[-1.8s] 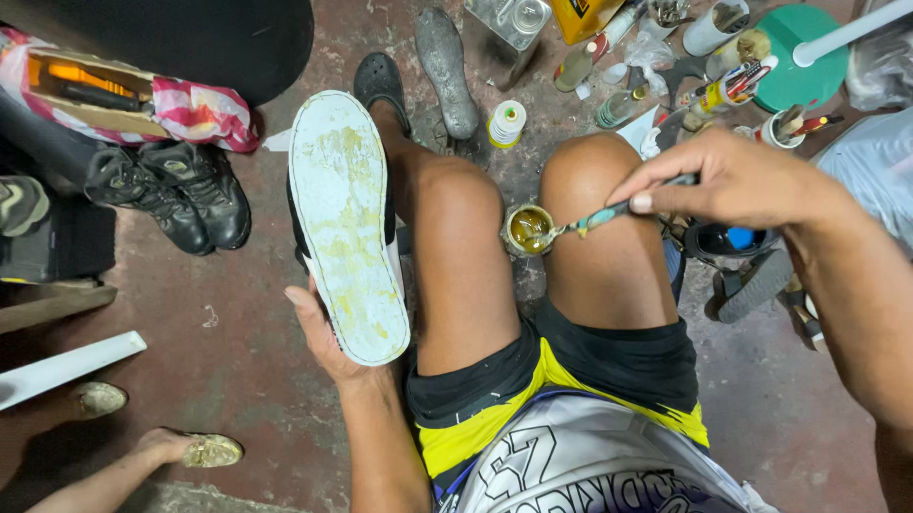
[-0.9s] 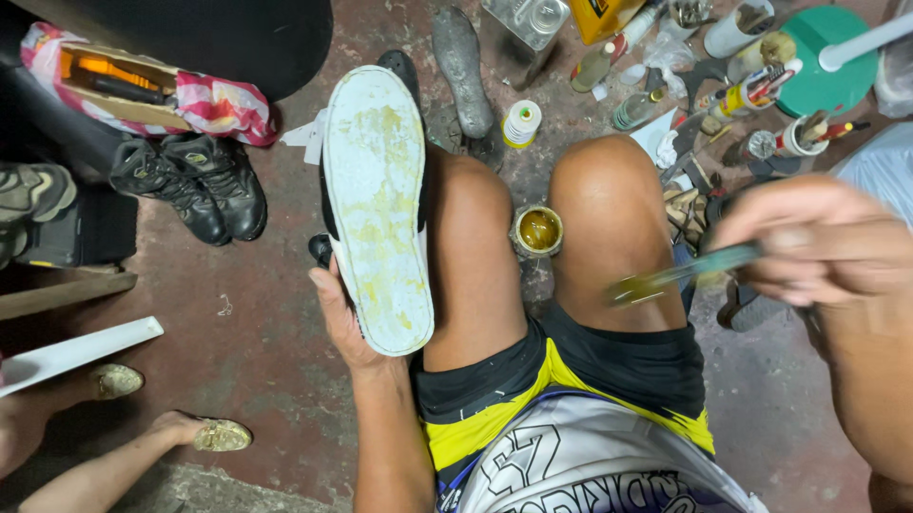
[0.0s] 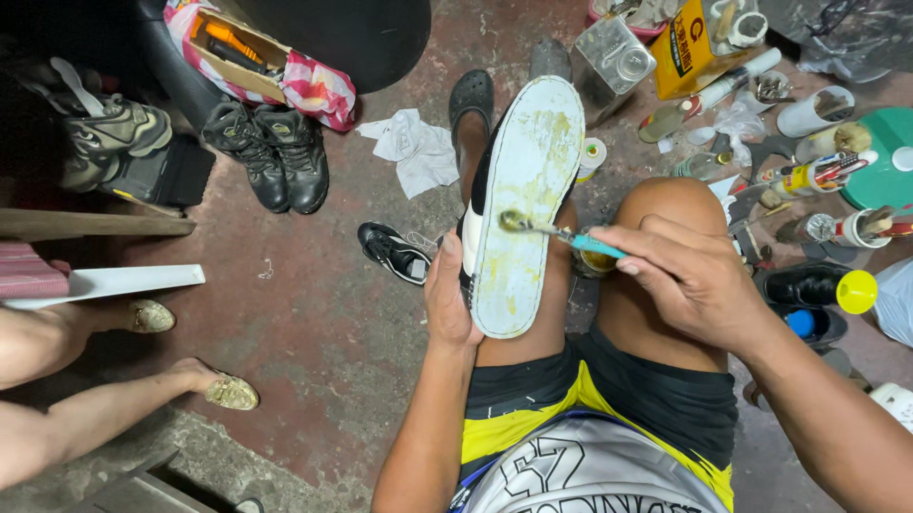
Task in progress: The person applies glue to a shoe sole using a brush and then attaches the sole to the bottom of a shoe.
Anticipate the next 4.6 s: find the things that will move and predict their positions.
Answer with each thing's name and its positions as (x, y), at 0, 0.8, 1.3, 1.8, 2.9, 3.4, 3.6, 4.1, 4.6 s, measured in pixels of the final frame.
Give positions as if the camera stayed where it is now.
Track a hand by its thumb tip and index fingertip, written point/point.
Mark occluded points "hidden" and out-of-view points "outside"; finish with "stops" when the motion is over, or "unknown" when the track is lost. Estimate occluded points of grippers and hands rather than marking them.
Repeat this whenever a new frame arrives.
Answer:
black and white sneaker: (524, 207) (531, 201) (534, 197) (536, 196) (480, 167) (479, 166) (476, 164) (470, 162) (466, 162)
teal-handled glue brush: (585, 244) (583, 246) (599, 246) (584, 251) (568, 240) (556, 249) (552, 255) (551, 268) (560, 283)
left hand: (445, 239)/(483, 211) (447, 234)/(487, 210) (449, 232)/(487, 208) (452, 233)/(488, 206) (431, 228)/(445, 196) (430, 229)/(449, 199) (425, 226)/(442, 195) (416, 225)/(441, 202) (406, 221)/(443, 208)
right hand: (623, 264)/(599, 233) (631, 259)/(604, 236) (662, 256)/(627, 236) (639, 258)/(609, 240) (603, 265)/(588, 232) (588, 272)/(570, 239) (584, 281)/(564, 247) (583, 291)/(565, 260) (601, 300)/(577, 269)

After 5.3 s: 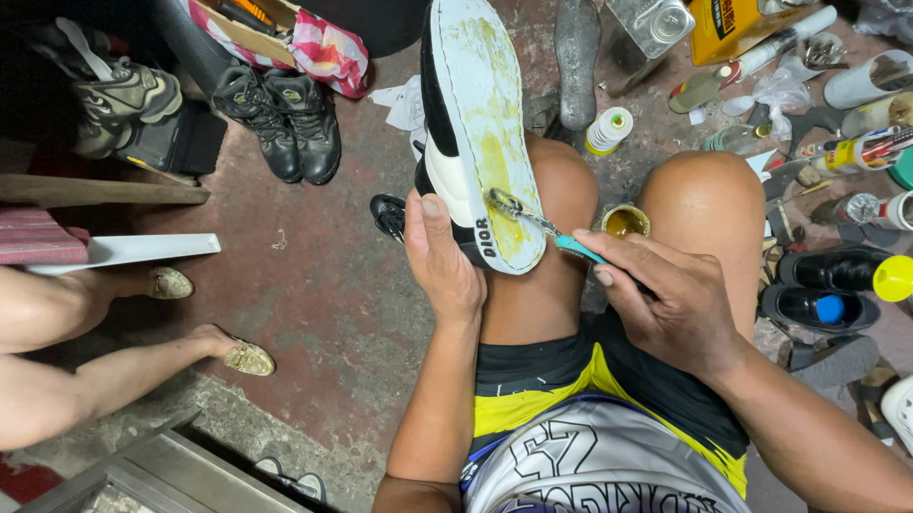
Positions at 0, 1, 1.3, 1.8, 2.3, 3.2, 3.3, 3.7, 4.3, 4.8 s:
black and white sneaker: (482, 134) (467, 137) (463, 135) (467, 137) (474, 142) (474, 146) (477, 146) (489, 155) (495, 158) (499, 161)
teal-handled glue brush: (566, 242) (558, 267) (558, 273) (577, 278) (564, 269) (558, 293) (555, 287) (594, 256) (571, 265) (572, 261)
left hand: (425, 201)/(447, 169) (409, 200)/(443, 191) (404, 196)/(440, 174) (402, 191)/(435, 154) (413, 194)/(448, 165) (410, 198)/(442, 163) (411, 197)/(447, 164) (418, 200)/(455, 166) (425, 203)/(459, 170) (425, 203)/(459, 172)
right hand: (600, 267)/(584, 233) (594, 292)/(575, 256) (593, 297)/(573, 261) (618, 299)/(596, 265) (604, 288)/(585, 260) (595, 320)/(576, 281) (593, 314)/(575, 276) (627, 284)/(611, 252) (604, 286)/(587, 257) (610, 284)/(591, 256)

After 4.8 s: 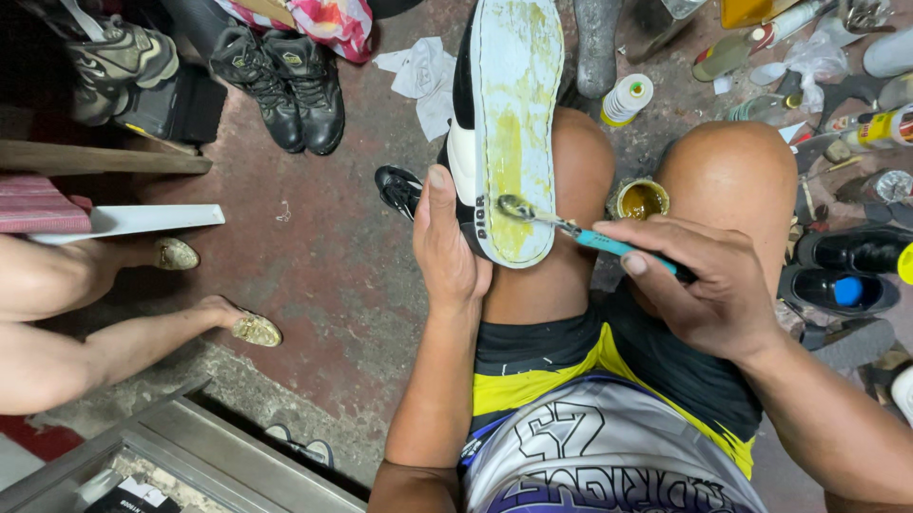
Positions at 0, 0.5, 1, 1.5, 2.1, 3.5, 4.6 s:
black and white sneaker: (511, 128) (489, 123) (489, 128) (499, 136) (519, 151) (523, 158) (559, 177)
teal-handled glue brush: (586, 238) (589, 261) (573, 271) (598, 242) (608, 230) (584, 307) (589, 270)
left hand: (431, 173)/(468, 141) (413, 172)/(453, 138) (415, 169)/(456, 140) (421, 176)/(464, 142) (429, 177)/(481, 146) (431, 185)/(480, 159) (455, 200)/(504, 176)
right hand: (626, 263)/(607, 233) (639, 280)/(612, 246) (630, 299)/(590, 261) (648, 263)/(617, 228) (654, 264)/(630, 226) (630, 316)/(597, 293) (640, 285)/(615, 252)

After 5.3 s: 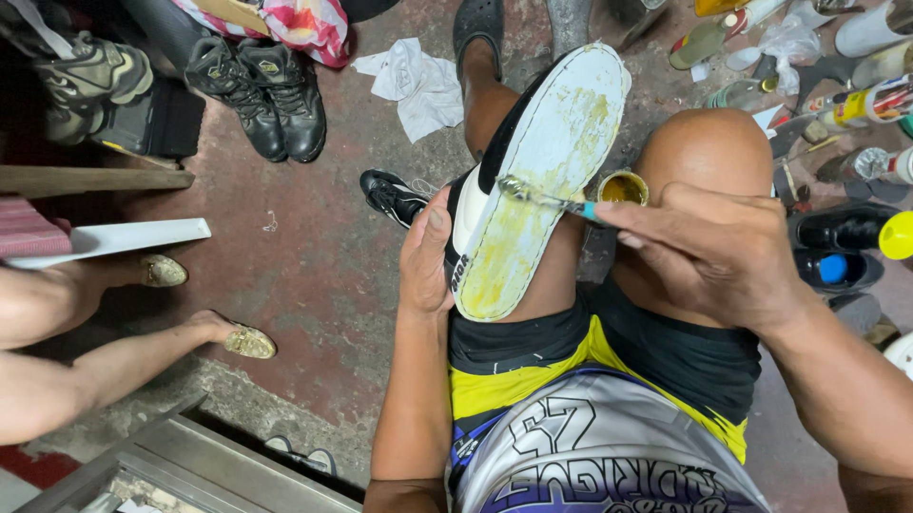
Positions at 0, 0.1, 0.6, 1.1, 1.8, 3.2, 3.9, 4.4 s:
black and white sneaker: (535, 181) (531, 179) (463, 188) (469, 196) (508, 217) (512, 216) (515, 216) (509, 204)
teal-handled glue brush: (582, 208) (566, 238) (711, 206) (636, 203) (786, 208) (607, 147) (565, 210) (575, 173)
left hand: (433, 207)/(482, 179) (430, 206)/(479, 176) (379, 226)/(433, 181) (384, 235)/(438, 187) (417, 231)/(465, 199) (422, 232)/(469, 202) (424, 231)/(468, 202) (421, 223)/(465, 198)
right hand: (622, 239)/(600, 209) (611, 261)/(585, 233) (761, 240)/(754, 207) (667, 216)/(675, 210) (823, 211)/(792, 190) (664, 156)/(639, 126) (615, 214)/(585, 186) (633, 194)/(596, 154)

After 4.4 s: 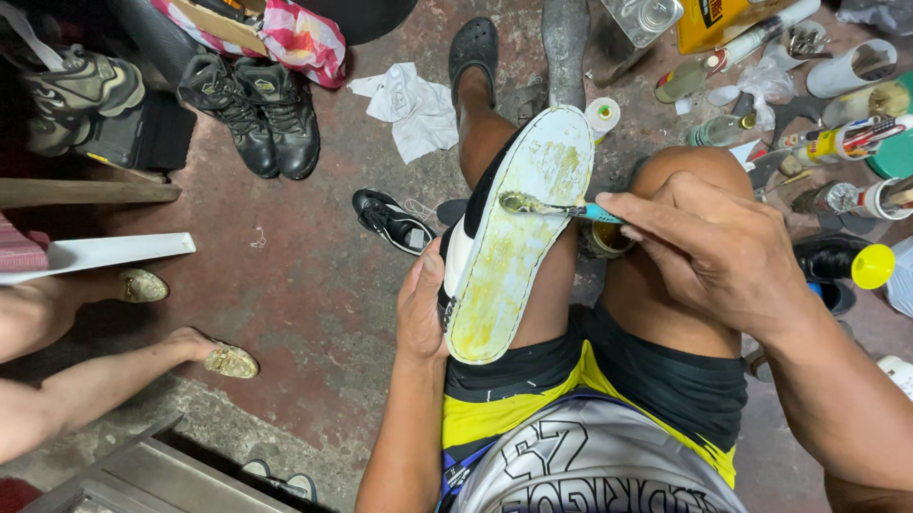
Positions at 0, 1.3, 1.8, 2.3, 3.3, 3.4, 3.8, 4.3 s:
black and white sneaker: (514, 235) (515, 227) (515, 229) (507, 221) (479, 176) (478, 176) (502, 188) (474, 174)
teal-handled glue brush: (582, 211) (550, 282) (589, 197) (519, 345) (527, 307) (531, 312) (548, 262) (549, 309)
left hand: (427, 252)/(469, 226) (429, 251)/(468, 224) (426, 252)/(469, 224) (422, 247)/(463, 215) (405, 225)/(441, 195) (405, 227)/(443, 192) (416, 228)/(461, 194) (398, 218)/(444, 185)
right hand: (637, 233)/(604, 195) (603, 301)/(567, 261) (625, 221)/(607, 184) (585, 350)/(537, 316) (579, 345)/(545, 304) (585, 346)/(550, 305) (611, 309)/(571, 268) (608, 347)/(570, 313)

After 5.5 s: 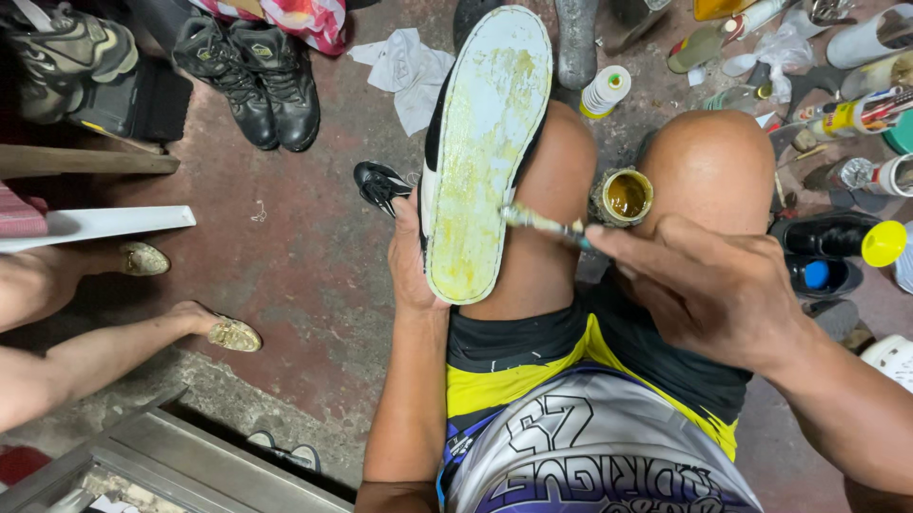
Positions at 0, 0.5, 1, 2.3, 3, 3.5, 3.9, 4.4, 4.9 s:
black and white sneaker: (482, 154) (449, 103) (432, 27) (418, 261) (442, 258) (473, 240) (494, 235) (490, 234) (495, 239)
teal-handled glue brush: (573, 234) (706, 144) (621, 41) (685, 70) (652, 205) (801, 260) (612, 188) (594, 233) (617, 165)
left hand: (394, 204)/(447, 161) (371, 178)/(432, 115) (405, 152)/(483, 76) (359, 241)/(430, 196) (371, 241)/(440, 200) (404, 218)/(482, 186) (423, 205)/(502, 174) (424, 203)/(501, 168) (427, 211)/(508, 181)
right hand: (626, 275)/(594, 232) (708, 191)/(669, 205) (623, 86)/(583, 121) (723, 102)/(706, 66) (692, 211)/(693, 203) (819, 264)/(791, 236) (658, 218)/(646, 176) (642, 257)/(618, 219) (667, 192)/(650, 150)

